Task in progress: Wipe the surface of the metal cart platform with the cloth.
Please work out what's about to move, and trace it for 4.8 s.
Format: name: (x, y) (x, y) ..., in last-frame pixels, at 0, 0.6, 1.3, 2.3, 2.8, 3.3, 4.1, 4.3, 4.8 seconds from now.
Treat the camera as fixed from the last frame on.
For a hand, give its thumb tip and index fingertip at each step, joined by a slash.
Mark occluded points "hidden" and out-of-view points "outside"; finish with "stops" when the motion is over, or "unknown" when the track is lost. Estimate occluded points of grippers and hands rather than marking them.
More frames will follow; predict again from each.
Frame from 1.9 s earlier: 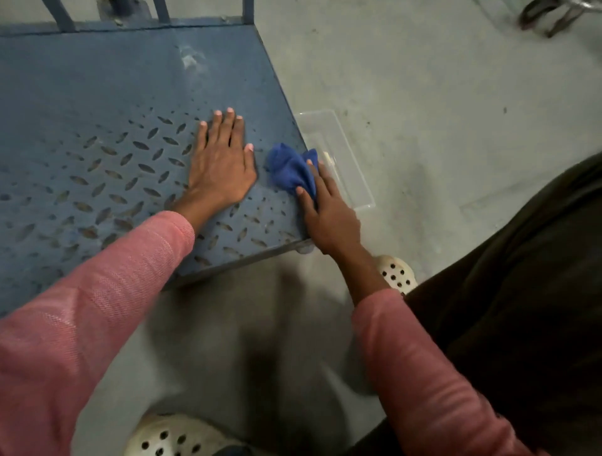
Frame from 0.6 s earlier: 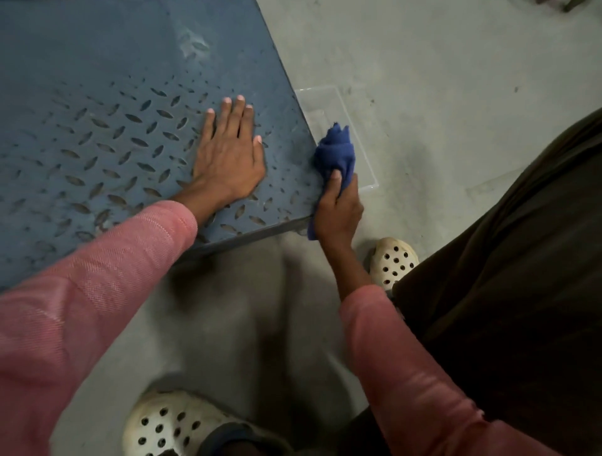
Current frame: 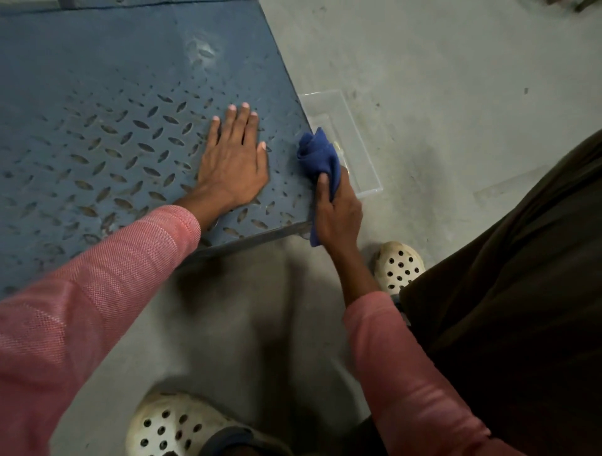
blue cloth: (321, 169) (325, 171) (321, 198) (146, 242) (135, 255) (11, 285) (10, 283) (55, 274) (15, 287)
left hand: (264, 143)/(250, 111) (275, 189)/(267, 144) (200, 215)/(220, 180) (68, 204)/(74, 167) (18, 206)/(17, 167) outside outside outside outside
right hand: (322, 176)/(328, 164) (328, 171)/(325, 165) (304, 216)/(322, 188) (120, 282)/(122, 234) (111, 293)/(104, 250) outside (9, 329)/outside (69, 315)/(12, 311) outside

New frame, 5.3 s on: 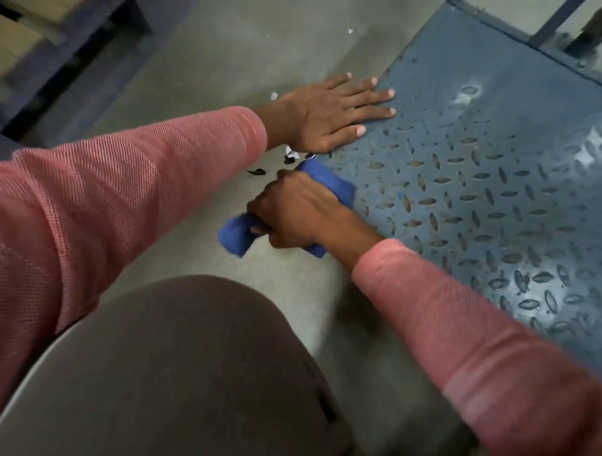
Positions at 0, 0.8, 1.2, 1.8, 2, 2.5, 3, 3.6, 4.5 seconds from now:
blue cloth: (299, 202) (305, 192) (300, 197) (353, 223) (330, 215) (327, 218) (311, 210) (311, 213) (319, 217)
right hand: (259, 223)/(265, 218) (261, 204)/(266, 202) (255, 213)/(264, 212) (314, 236)/(318, 192) (313, 236)/(292, 196) (309, 243)/(282, 216) (275, 219)/(280, 214) (275, 226)/(272, 212) (278, 214)/(271, 198)

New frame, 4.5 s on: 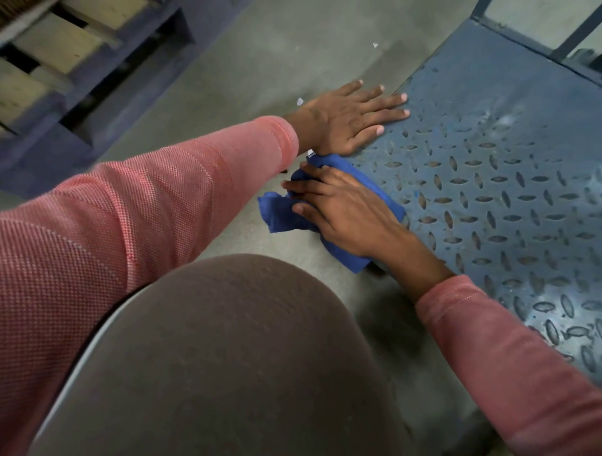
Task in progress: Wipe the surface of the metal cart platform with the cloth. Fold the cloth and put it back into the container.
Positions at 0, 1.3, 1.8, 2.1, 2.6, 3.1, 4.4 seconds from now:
blue cloth: (337, 209) (393, 178) (409, 121) (388, 135) (385, 137) (434, 87) (531, 183)
left hand: (385, 127)/(410, 107) (336, 214)/(329, 177) (347, 210)/(357, 171) (350, 206)/(359, 168) (351, 208)/(360, 168) (413, 148)/(412, 112) (501, 157)/(486, 121)
right hand: (298, 202)/(293, 189) (362, 171)/(361, 145) (375, 122)/(375, 100) (353, 139)/(355, 128) (352, 130)/(356, 126) (410, 76)/(413, 65) (557, 162)/(572, 148)

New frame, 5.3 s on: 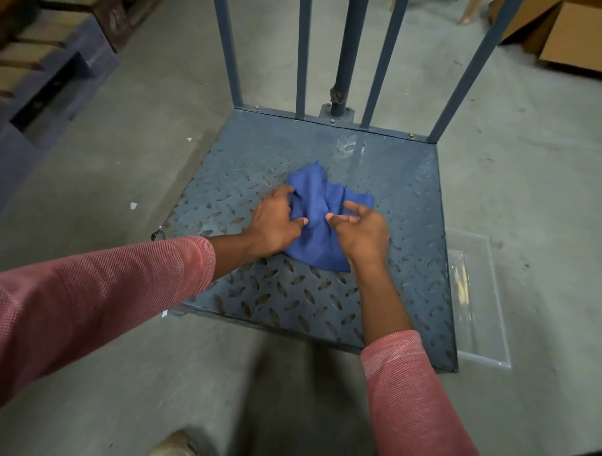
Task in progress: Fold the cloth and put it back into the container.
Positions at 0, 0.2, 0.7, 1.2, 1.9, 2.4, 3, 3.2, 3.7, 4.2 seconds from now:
blue cloth: (325, 218) (324, 221) (327, 216) (330, 217) (328, 216) (330, 220) (337, 230) (336, 231) (333, 235) (338, 235)
left hand: (301, 220)/(289, 193) (304, 220)/(292, 217) (313, 212)/(303, 187) (323, 228)/(319, 190) (316, 222)/(316, 190) (325, 205)/(333, 182) (303, 228)/(318, 210) (301, 231)/(312, 209) (298, 235)/(295, 226) (296, 233)/(296, 216)
right hand: (327, 215)/(343, 208) (330, 217)/(339, 223) (347, 214)/(353, 207) (340, 214)/(345, 191) (334, 220)/(349, 197) (315, 263)/(330, 241) (347, 253)/(368, 231) (342, 259)/(367, 235) (344, 255)/(363, 233) (372, 238)/(382, 232)

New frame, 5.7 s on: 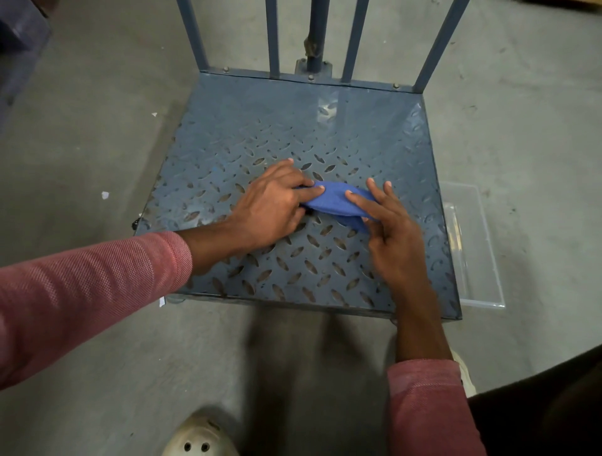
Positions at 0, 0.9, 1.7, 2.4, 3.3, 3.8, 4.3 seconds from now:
blue cloth: (333, 200) (320, 208) (324, 211) (358, 211) (410, 203) (491, 220) (465, 230)
left hand: (295, 213)/(312, 188) (327, 250)/(322, 189) (309, 269)/(326, 218) (333, 217)/(340, 195) (389, 255)/(407, 231) (488, 302)/(483, 290) (479, 289)/(469, 258)
right hand: (372, 221)/(353, 193) (333, 208)/(337, 175) (377, 246)/(345, 217) (367, 247)/(367, 225) (420, 190)/(427, 171) (504, 209)/(498, 211) (472, 221)/(479, 213)

